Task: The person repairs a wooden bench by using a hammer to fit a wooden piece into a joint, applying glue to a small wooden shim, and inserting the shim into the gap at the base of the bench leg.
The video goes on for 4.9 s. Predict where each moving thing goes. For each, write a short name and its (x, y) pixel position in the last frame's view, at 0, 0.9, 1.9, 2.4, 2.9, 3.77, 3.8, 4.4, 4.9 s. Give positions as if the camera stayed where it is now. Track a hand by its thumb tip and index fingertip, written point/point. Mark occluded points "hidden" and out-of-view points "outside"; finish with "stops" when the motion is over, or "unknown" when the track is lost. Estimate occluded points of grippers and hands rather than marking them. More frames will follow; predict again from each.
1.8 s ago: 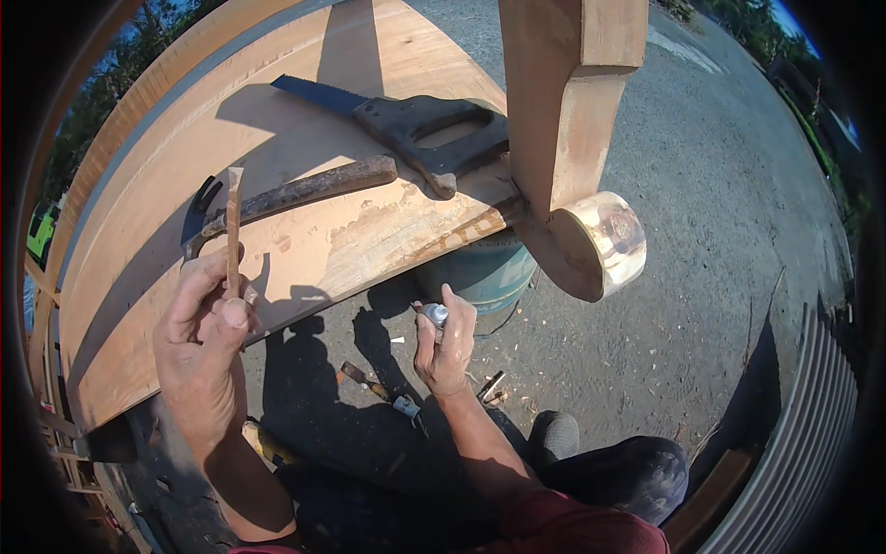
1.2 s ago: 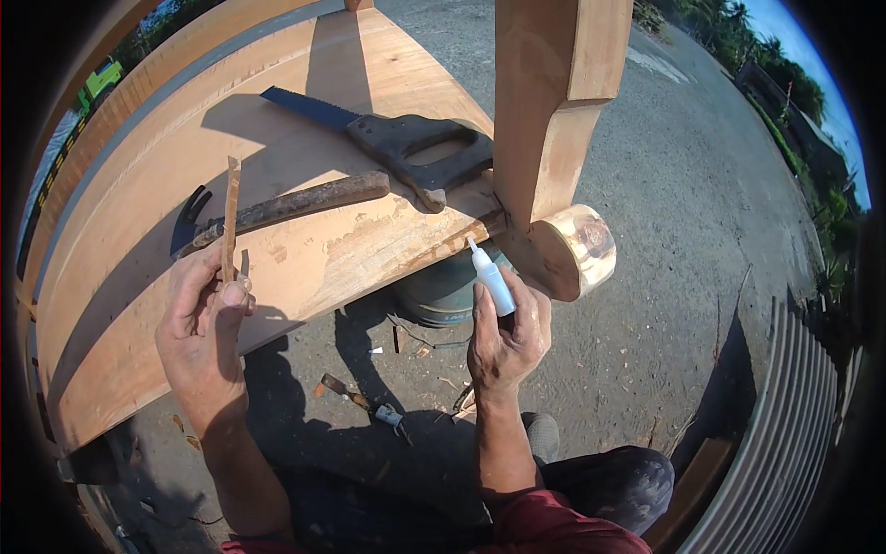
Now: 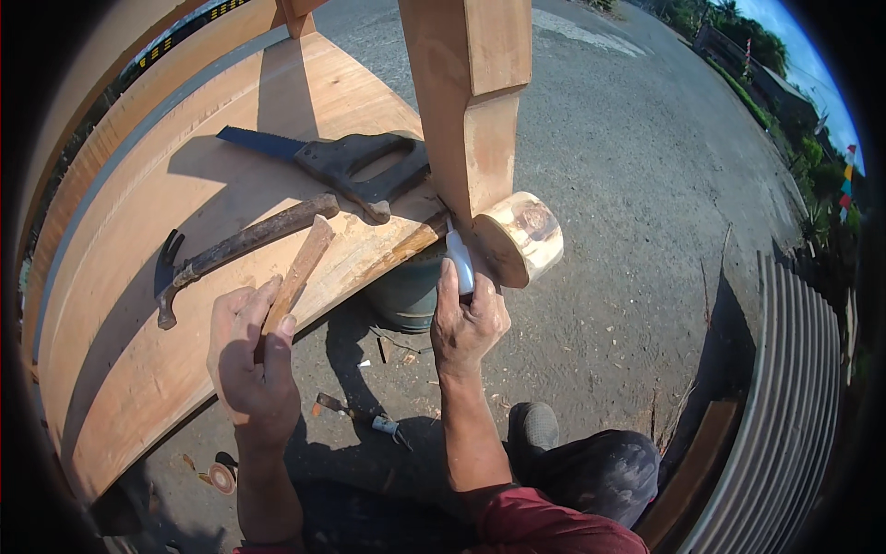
small white glue bottle: (460, 260) (454, 262) (420, 343) (416, 354) (421, 332) (418, 347) (427, 342) (410, 356) (402, 359)
flat straight wooden strip: (298, 277) (330, 280) (354, 300) (356, 298) (343, 307) (315, 271) (318, 249) (401, 242) (408, 238)
left hand: (280, 328)/(274, 287) (320, 323)/(314, 285) (332, 334)/(360, 312) (332, 329)/(358, 313) (322, 341)/(343, 316) (314, 299)/(328, 274) (316, 298)/(323, 273) (379, 279)/(388, 252) (397, 283)/(391, 247)
right hand: (449, 271)/(465, 275) (447, 277)/(463, 276) (410, 351)/(421, 317) (401, 367)/(412, 334) (396, 355)/(408, 316) (410, 369)/(406, 337) (421, 366)/(410, 339) (409, 364)/(410, 351) (407, 365)/(408, 356)

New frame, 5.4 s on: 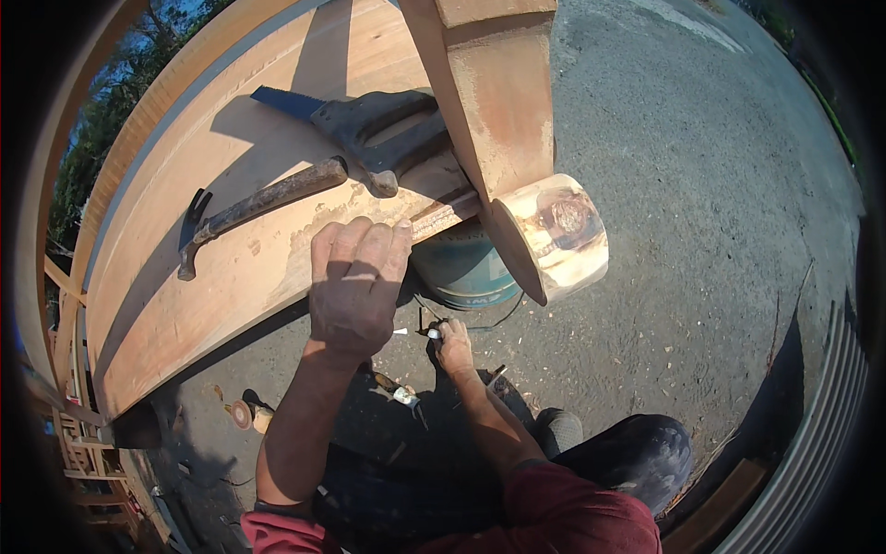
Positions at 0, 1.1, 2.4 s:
flat straight wooden strip: (426, 220) (428, 215) (459, 200)
left hand: (399, 266)/(404, 227) (389, 258)/(401, 223) (436, 227)/(447, 202)
right hand: (439, 339)/(440, 330) (456, 217)/(435, 224) (441, 216)/(438, 212)

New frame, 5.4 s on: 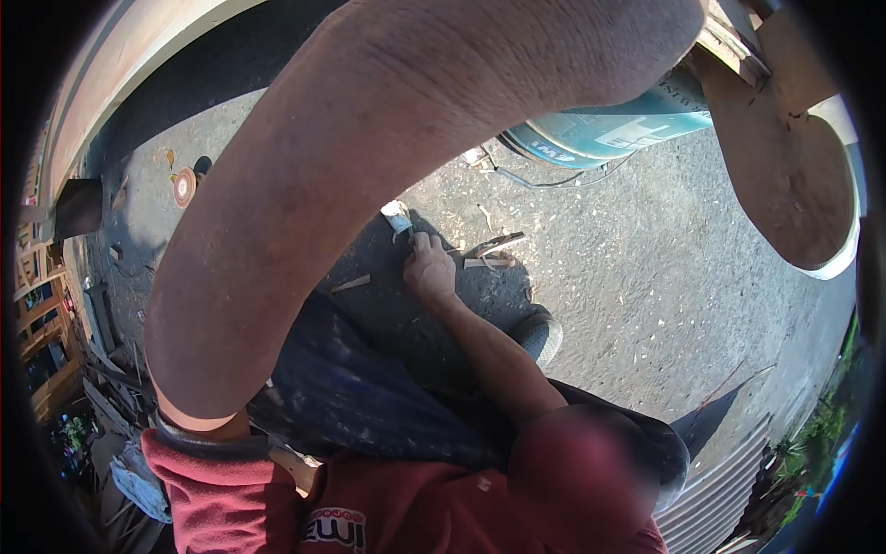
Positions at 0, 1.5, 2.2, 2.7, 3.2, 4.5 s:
flat straight wooden strip: (731, 48) (694, 30) (707, 40) (743, 61) (704, 34) (699, 30)
short thin wood sliver: (487, 262) (551, 169) (635, 107) (571, 218) (549, 251) (549, 251)
slightly curved pale wood sliver: hidden (468, 226) (468, 226) (468, 226) (427, 207) (690, 71)
left hand: (693, 14)/outside (653, 25)/outside (663, 31)/(674, 0) (699, 33)/(709, 5) (669, 9)/outside (653, 20)/(657, 5)
right hand: (414, 255)/(419, 244) (611, 186)/(626, 150) (671, 128)/(672, 93) (508, 220)/(513, 214) (428, 216)/(423, 210) (667, 86)/(641, 66)

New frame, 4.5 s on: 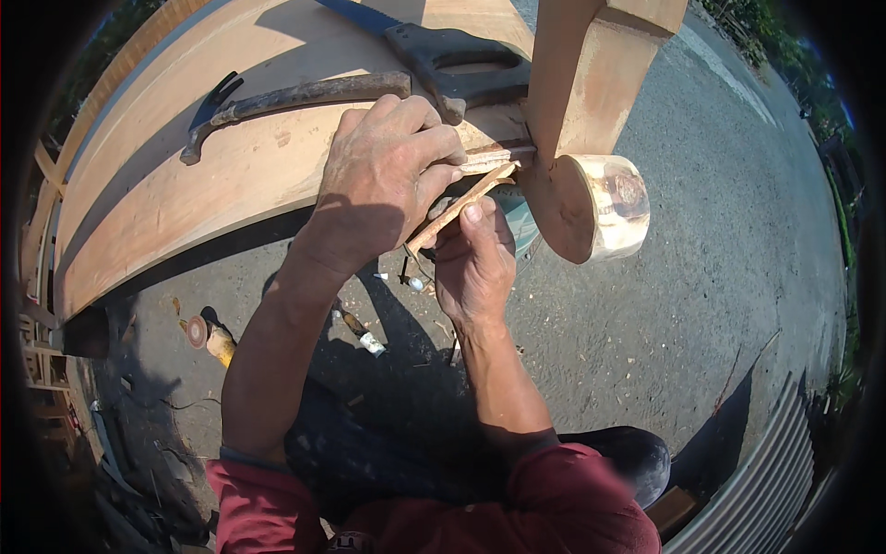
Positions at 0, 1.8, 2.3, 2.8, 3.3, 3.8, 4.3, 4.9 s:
slightly curved pale wood sliver: (461, 205) (406, 322) stops
wood shim with bent splintered tail: (455, 349) (455, 349) (455, 349) (465, 353) (433, 332) (462, 231) (502, 179) (520, 170)
right hand: (478, 207)/(463, 201) (391, 383)/(389, 377) (372, 386)/(371, 388) (458, 339)/(461, 334) (432, 316)/(432, 307) (472, 222)/(475, 208) (504, 177)/(504, 169) (514, 169)/(511, 161)

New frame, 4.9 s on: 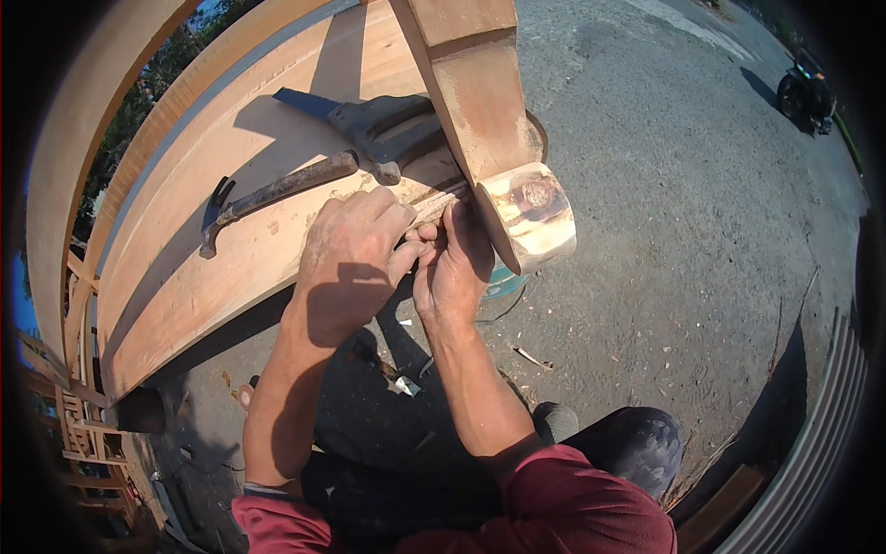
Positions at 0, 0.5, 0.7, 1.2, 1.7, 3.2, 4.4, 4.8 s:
flat straight wooden strip: (432, 202) (440, 202) (437, 197) (447, 194) hidden (453, 195) stops
left hand: (418, 243)/(409, 220) (420, 258)/(427, 208) (424, 244)/(420, 208) (425, 243)/(424, 215) (428, 244)/(436, 198) (439, 239)/(437, 216) stops
right hand: (459, 205)/(458, 198) (461, 204)/(450, 200) (459, 202)/(448, 197) (463, 206)/(451, 195) (461, 204)/(456, 198) (456, 216)/(447, 226) (461, 216)/(446, 216) (456, 216)/(444, 218)

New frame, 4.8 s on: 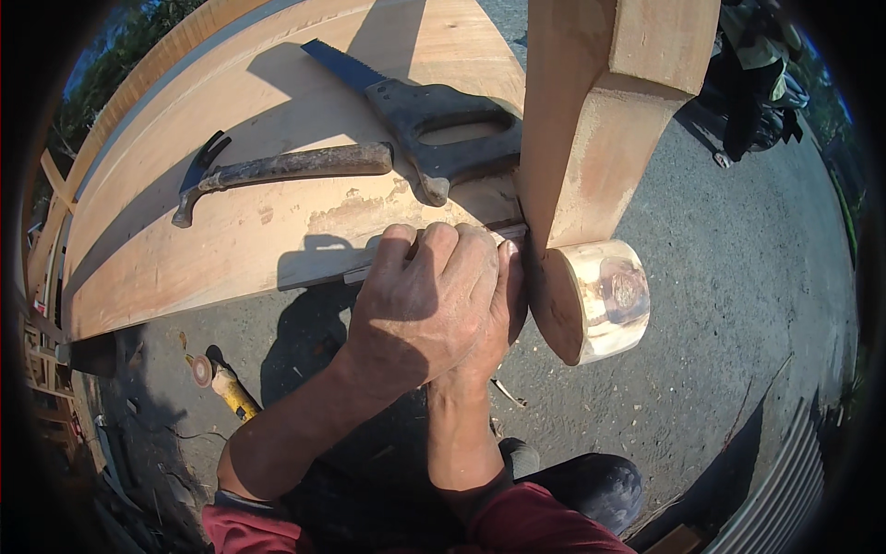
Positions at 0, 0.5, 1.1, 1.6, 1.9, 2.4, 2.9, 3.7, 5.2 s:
flat straight wooden strip: (507, 231) (500, 233) (452, 245) (452, 245) (454, 244) (457, 244) (459, 246) (458, 235) (453, 244)
wood shim with bent splintered tail: hidden (488, 242) (462, 254) (463, 256) (467, 258) (462, 258) (465, 262) (451, 248) (447, 255)
left hand: (472, 286)/(478, 251) (471, 294)/(471, 231) (395, 287)/(409, 255) (399, 289)/(406, 257) (400, 283)/(405, 255) (397, 279)/(413, 256) (396, 283)/(426, 253) (382, 271)/(413, 247) (391, 278)/(418, 248)
right hand: (488, 252)/(473, 250) (501, 247)/(485, 239) (520, 249)/(504, 227) (517, 247)/(504, 226) (492, 252)/(510, 235) (519, 247)/(493, 229) (512, 252)/(494, 231) (506, 243)/(502, 221) (496, 245)/(498, 228)

